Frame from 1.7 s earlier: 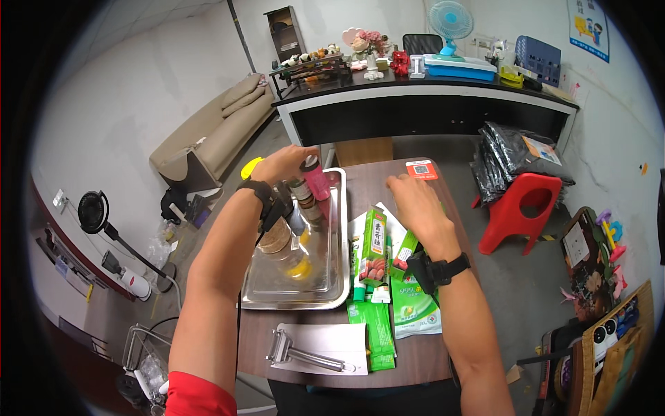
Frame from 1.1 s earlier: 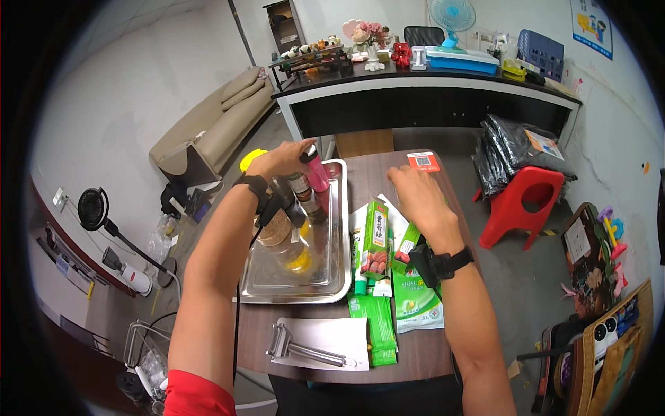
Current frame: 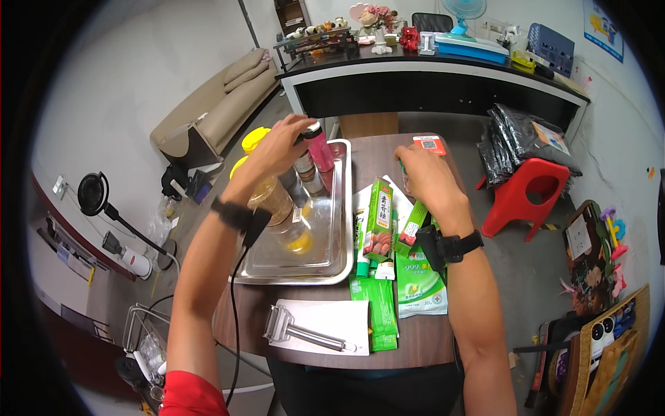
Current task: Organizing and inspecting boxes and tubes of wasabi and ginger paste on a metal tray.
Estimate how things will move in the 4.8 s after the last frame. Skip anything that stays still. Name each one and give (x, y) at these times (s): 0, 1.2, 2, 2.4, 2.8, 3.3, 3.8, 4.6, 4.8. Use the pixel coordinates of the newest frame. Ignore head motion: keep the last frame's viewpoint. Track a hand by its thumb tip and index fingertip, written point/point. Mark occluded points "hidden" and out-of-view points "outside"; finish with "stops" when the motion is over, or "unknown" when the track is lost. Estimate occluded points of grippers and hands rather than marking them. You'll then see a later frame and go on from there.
small spice jar with green cap: (404, 173) (344, 151) (330, 161) (310, 165) (312, 163) (309, 162) stops
green wasabi box: hidden (433, 208) (433, 208) (433, 208) (433, 208) (433, 208) (433, 208) (432, 228) (437, 223)
left hand: (292, 146)/(301, 123) (311, 254)/(313, 245) (313, 257)/(313, 245) (306, 256)/(307, 247) (305, 256)/(308, 246) (304, 257)/(307, 246) (301, 256)/(304, 245) (293, 258)/(298, 244) (292, 259)/(298, 244)
right hand: (395, 173)/(384, 157) (352, 154)/(336, 135) (322, 157)/(324, 140) (299, 161)/(304, 145) (302, 164)/(305, 145) (299, 165)/(309, 151) (303, 178)/(308, 176) (398, 227)/(400, 211) (416, 216)/(420, 197)

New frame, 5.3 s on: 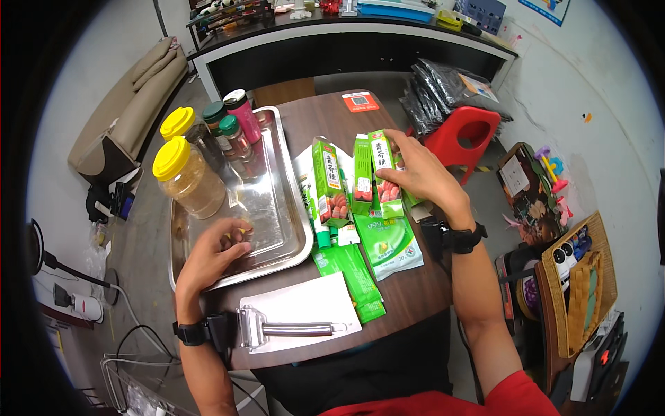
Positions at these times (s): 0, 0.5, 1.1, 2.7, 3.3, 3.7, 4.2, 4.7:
metal peeler on white card: (298, 316) (298, 316) (298, 316) (300, 317) (299, 315) (297, 315) (299, 323) (230, 233)
green wasabi box: (386, 174) (378, 175) (378, 144) (346, 168) stops
left hand: (242, 248)/(242, 231) (244, 249)/(243, 232) (237, 242)/(238, 228) (294, 340)/(296, 311) (293, 334)/(292, 296) (292, 347)/(303, 279) (279, 349)/(288, 286) (217, 266)/(221, 204)
right hand: (365, 173)/(370, 133) (360, 181)/(368, 151) (371, 147)/(377, 132) (344, 170)/(347, 160) (338, 163)/(341, 153) (337, 164)/(341, 155) (338, 168)/(341, 157) (339, 171)/(343, 161)

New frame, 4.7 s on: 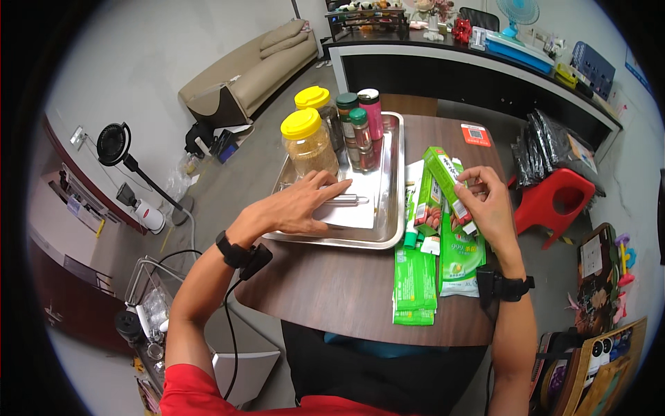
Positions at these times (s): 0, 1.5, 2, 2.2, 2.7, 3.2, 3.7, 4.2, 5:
metal peeler on white card: (332, 201) (326, 217) (323, 218) (336, 212) stops
green wasabi box: (449, 187) (449, 188) (448, 187) (450, 188) (443, 185) (380, 215) (373, 212) (361, 190) (361, 190)
left hand: (305, 226)/(330, 178) (318, 235)/(331, 198) (319, 216)/(326, 195) (311, 183)/(313, 172) (378, 196)/(380, 179) (366, 190)/(368, 188) (338, 206)/(344, 187) (324, 184)/(333, 185) (321, 176)/(335, 179)
right hand: (441, 187)/(447, 180) (442, 187)/(448, 181) (441, 187)/(447, 180) (443, 188)/(448, 180) (434, 191)/(441, 175) (428, 216)/(423, 199) (419, 245)/(415, 208) (430, 242)/(428, 207) (414, 259)/(410, 223)

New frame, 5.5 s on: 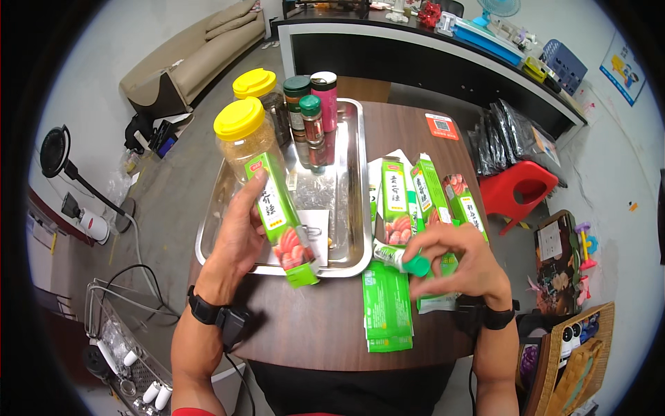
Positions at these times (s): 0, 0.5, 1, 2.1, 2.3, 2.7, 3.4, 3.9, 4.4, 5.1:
green wasabi box: (279, 214) (290, 218) (296, 219) (298, 186) (305, 188) (306, 184) (303, 182) (303, 188) (312, 181) (329, 201)
wasabi tube with green cap: (399, 258) (419, 238) (402, 247) (409, 205) (421, 192) (412, 184) (412, 185) (410, 189) (411, 187) (409, 208)
left hand: (234, 176)/(255, 186) (260, 189)/(277, 184) (272, 191)/(287, 187) (253, 182)/(268, 181) (262, 185)/(272, 179) (264, 181)/(275, 179) (256, 178)/(274, 187) (261, 179)/(276, 189) (272, 188)/(276, 176) (294, 202)/(296, 187)
right hand: (406, 272)/(399, 232) (395, 246)/(394, 206) (388, 240)/(388, 201) (384, 248)/(378, 208) (384, 245)/(378, 205) (387, 245)/(381, 206) (392, 240)/(386, 203) (394, 242)/(389, 205) (395, 249)/(390, 213) (391, 252)/(383, 219)

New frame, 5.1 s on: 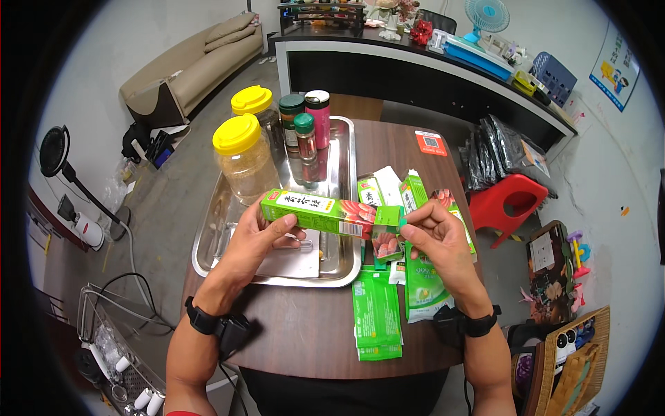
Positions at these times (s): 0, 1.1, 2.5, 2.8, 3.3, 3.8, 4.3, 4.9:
green wasabi box: (322, 214) (340, 241) (339, 233) (337, 235) (339, 235) (343, 240) (343, 242) (341, 247)
left hand: (288, 215)/(290, 200) (304, 258)/(308, 219) (303, 244)/(303, 226) (300, 234)/(306, 225) (299, 231)/(310, 233) (295, 223)/(305, 243) (297, 224)/(306, 246) (301, 230)/(310, 240)

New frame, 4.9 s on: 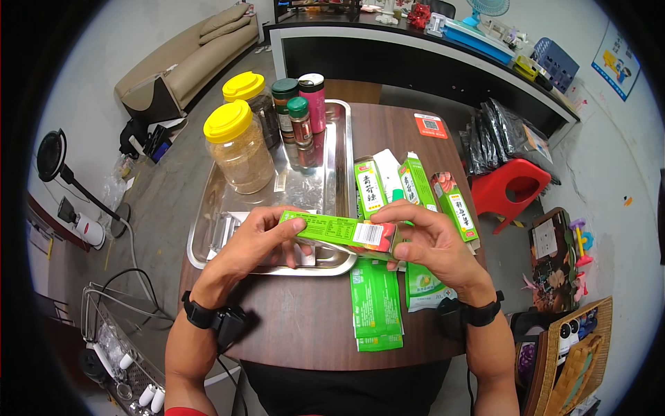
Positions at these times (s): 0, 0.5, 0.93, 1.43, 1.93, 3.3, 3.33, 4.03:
green wasabi box: (339, 233) (333, 221) (338, 227) (326, 214) (314, 143) (302, 144) stops
left hand: (296, 216)/(307, 226) (300, 235)/(300, 204) (304, 234)/(307, 206) (292, 228)/(295, 199) (270, 149)/(267, 139) (276, 136)/(275, 138) (276, 136)/(274, 138) (269, 142)/(271, 143)

